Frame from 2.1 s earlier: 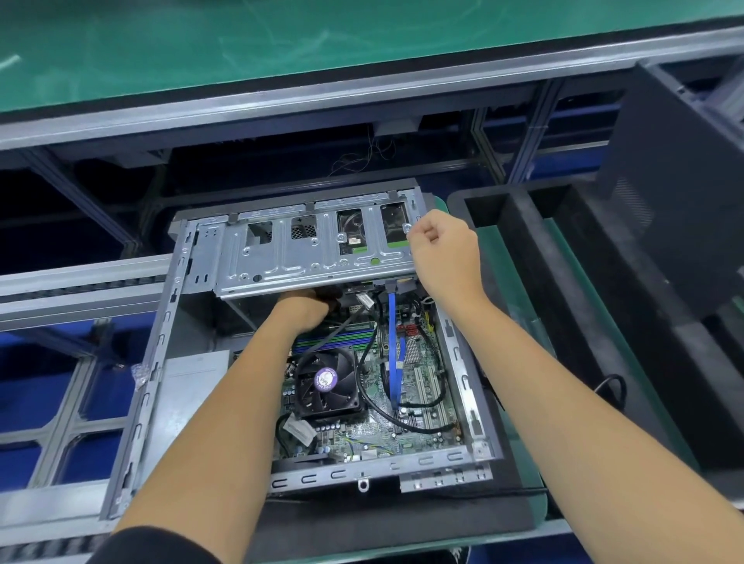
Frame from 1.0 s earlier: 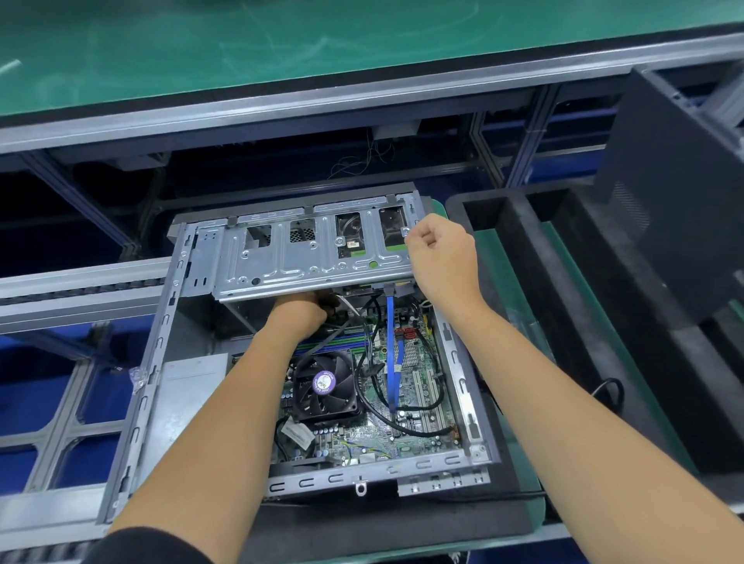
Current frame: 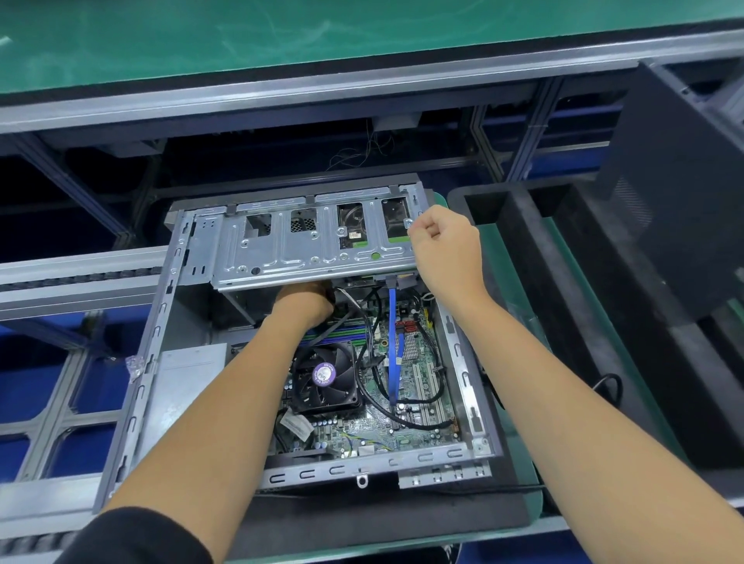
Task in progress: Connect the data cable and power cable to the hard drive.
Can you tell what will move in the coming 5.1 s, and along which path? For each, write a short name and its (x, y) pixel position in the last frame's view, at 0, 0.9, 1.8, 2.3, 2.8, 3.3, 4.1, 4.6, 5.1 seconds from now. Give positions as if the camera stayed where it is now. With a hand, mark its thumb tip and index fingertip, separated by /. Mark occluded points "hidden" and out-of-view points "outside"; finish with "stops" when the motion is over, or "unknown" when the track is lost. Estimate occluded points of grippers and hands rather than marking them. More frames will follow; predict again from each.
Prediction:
blue SATA data cable: (393, 344) (393, 344) (393, 344) (395, 356) (393, 361) (386, 391) (392, 370) stops
black power cable: (346, 315) (351, 303) (359, 365) (420, 331) (420, 305) (417, 295) (410, 279) (410, 280) (407, 299)
white zip tie: hidden hidden hidden (407, 233) (398, 251) (390, 269) (413, 268) (427, 267) (418, 266)
left hand: (323, 300)/(322, 302) (324, 281)/(326, 310) (411, 304)/(384, 315) (433, 329)/(428, 323) (421, 297)/(422, 329) (408, 325)/(410, 333) (413, 282)/(409, 285) (407, 283)/(406, 289) (396, 293)/(403, 297)
right hand: (421, 226)/(411, 235) (425, 228)/(411, 230) (440, 241)/(423, 236) (438, 247)/(421, 235) (434, 261)/(430, 271) (395, 280)/(408, 286) (418, 284)/(416, 274) (408, 285)/(399, 271) (405, 282)/(400, 272)

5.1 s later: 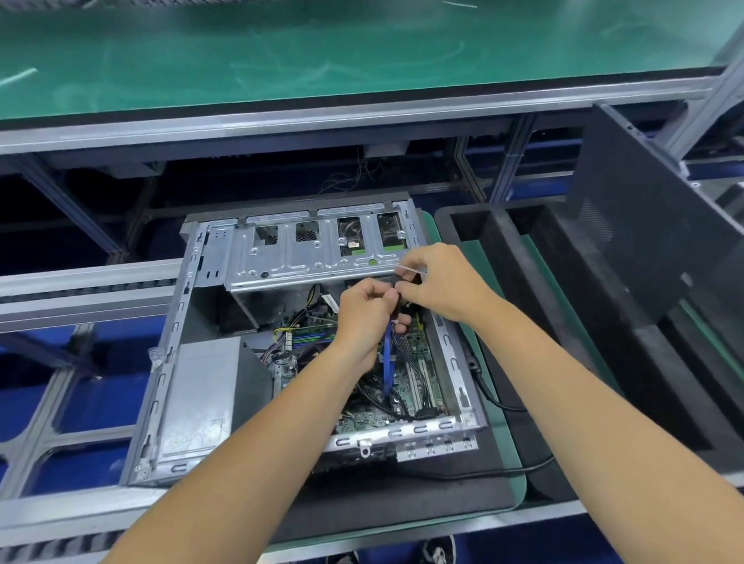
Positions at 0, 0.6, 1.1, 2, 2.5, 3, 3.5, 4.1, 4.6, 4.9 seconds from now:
blue SATA data cable: (387, 363) (391, 368) (389, 353) (395, 357) (395, 357) (391, 363) (390, 351) (391, 348) (390, 359) (393, 361)
black power cable: (401, 298) (398, 290) (407, 283) stops
white zip tie: (410, 269) (406, 272) (398, 277) (408, 273) (405, 274) (397, 279) (398, 277) (389, 280) (393, 280) (407, 275)
left hand: (391, 293)/(397, 295) (410, 313)/(382, 294) (399, 289)/(406, 288) (404, 292)/(408, 291) (397, 290)/(404, 296) (389, 292)/(403, 294) (393, 292)/(403, 290) (391, 284)/(402, 291) (397, 298)/(399, 297) (397, 291)/(404, 290)
right hand: (399, 282)/(394, 274) (385, 295)/(396, 287) (400, 279)/(402, 284) (404, 280)/(414, 287) (403, 281)/(414, 289) (399, 282)/(409, 286) (396, 280)/(411, 289) (397, 281)/(407, 283) (403, 283)/(403, 282) (406, 284)/(402, 284)

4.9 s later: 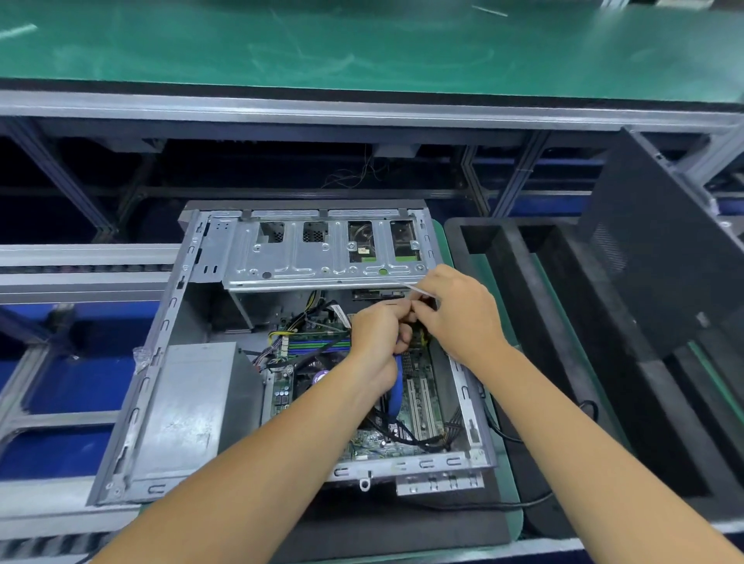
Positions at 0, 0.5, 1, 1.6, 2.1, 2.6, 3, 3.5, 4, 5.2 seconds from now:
white zip tie: (420, 291) (433, 286) (429, 289) (422, 291) (419, 291) (419, 291) (421, 291) (411, 285) (417, 293) (442, 285)
left hand: (408, 306)/(416, 306) (403, 304)/(414, 315) (402, 306)/(415, 322) (403, 305)/(417, 317) (404, 302)/(418, 319) (403, 304)/(416, 316) (404, 291)/(414, 312) (401, 300)/(415, 307) (401, 302)/(414, 305) (411, 288)/(425, 285)
right hand: (418, 300)/(413, 299) (419, 301)/(424, 298) (412, 300)/(424, 299) (417, 293)/(424, 303) (419, 291)/(427, 300) (416, 295)/(432, 310) (414, 294)/(430, 308) (413, 296)/(425, 298) (416, 291)/(430, 310) (418, 297)/(419, 290)

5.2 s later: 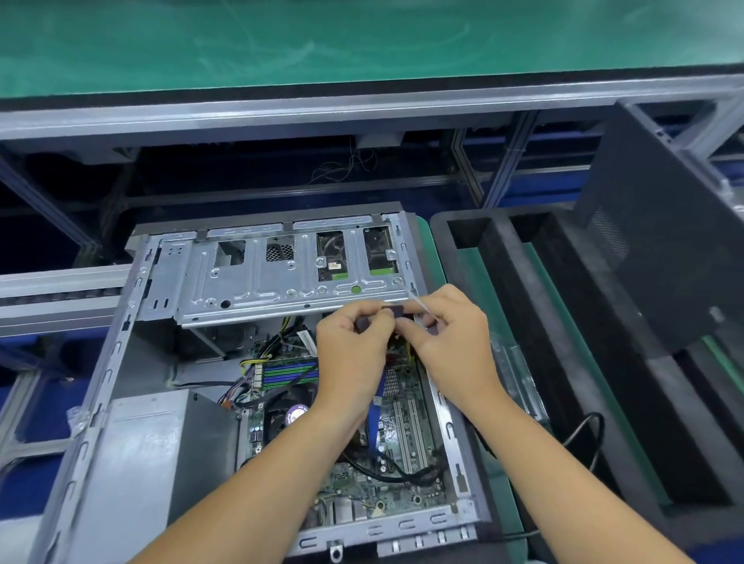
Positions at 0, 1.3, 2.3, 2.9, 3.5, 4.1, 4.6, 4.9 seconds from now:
white zip tie: (421, 303) (410, 312) (403, 308) stops
left hand: (386, 310)/(399, 308) (384, 323)/(394, 319) (381, 318)/(390, 321) (381, 321)/(393, 322) (382, 321)/(389, 321) (378, 318)/(392, 322) stops
right hand: (395, 319)/(395, 312) (394, 316)/(403, 318) (395, 310)/(402, 316) (393, 313)/(406, 324) (394, 313)/(406, 327) (393, 314)/(405, 325) (397, 317)/(423, 336) (398, 318)/(411, 334)

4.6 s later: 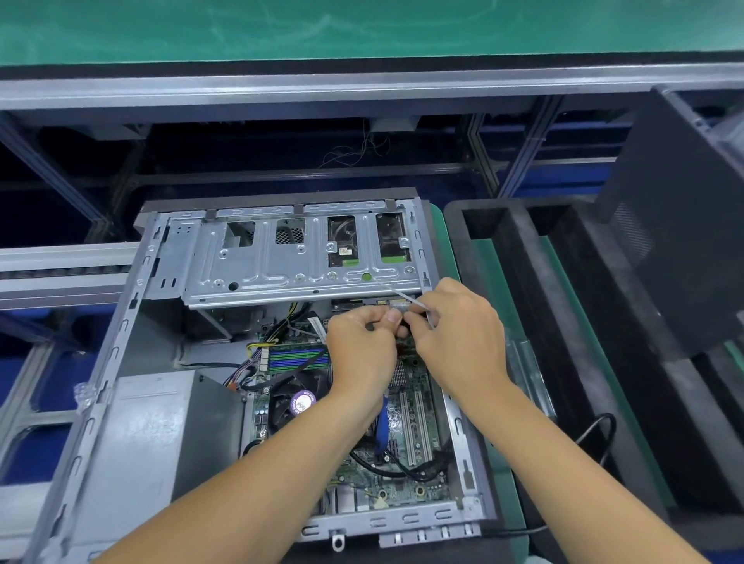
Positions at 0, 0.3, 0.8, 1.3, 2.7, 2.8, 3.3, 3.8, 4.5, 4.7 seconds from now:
right hand: (409, 308)/(435, 329) (409, 309)/(422, 327) (406, 304)/(415, 317) (406, 303)/(414, 311) (414, 305)/(421, 316) (412, 304)/(420, 313) (411, 304)/(417, 313) (410, 298)/(417, 307) (412, 302)/(420, 317) (412, 300)/(421, 318)

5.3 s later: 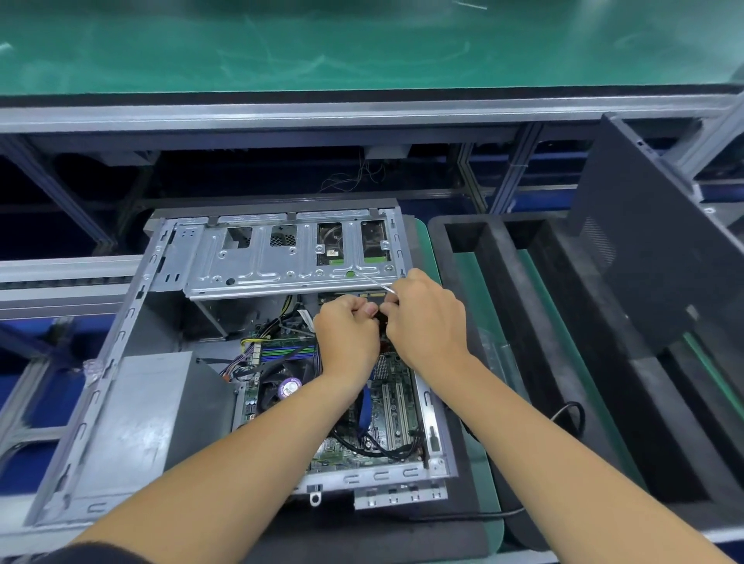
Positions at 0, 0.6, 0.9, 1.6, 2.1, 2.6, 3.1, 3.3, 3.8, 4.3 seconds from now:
blue SATA data cable: (366, 402) (366, 406) (364, 405) (367, 405) (367, 401) (380, 396) stops
white zip tie: (386, 288) (389, 289) (378, 290) (370, 290) (377, 287) (383, 288) stops
left hand: (363, 304)/(373, 320) (365, 305)/(372, 323) (362, 303)/(366, 321) (361, 307)/(365, 326) (370, 305)/(383, 319) (374, 305)/(391, 316) (368, 306)/(380, 324) stops
right hand: (386, 295)/(396, 308) (389, 296)/(397, 295) (392, 304)/(392, 298) (384, 298)/(381, 292) (385, 298)/(376, 280) (384, 301)/(380, 293) (381, 300)/(379, 302) (384, 301)/(380, 303) (389, 299)/(387, 297) (392, 296)/(388, 295)

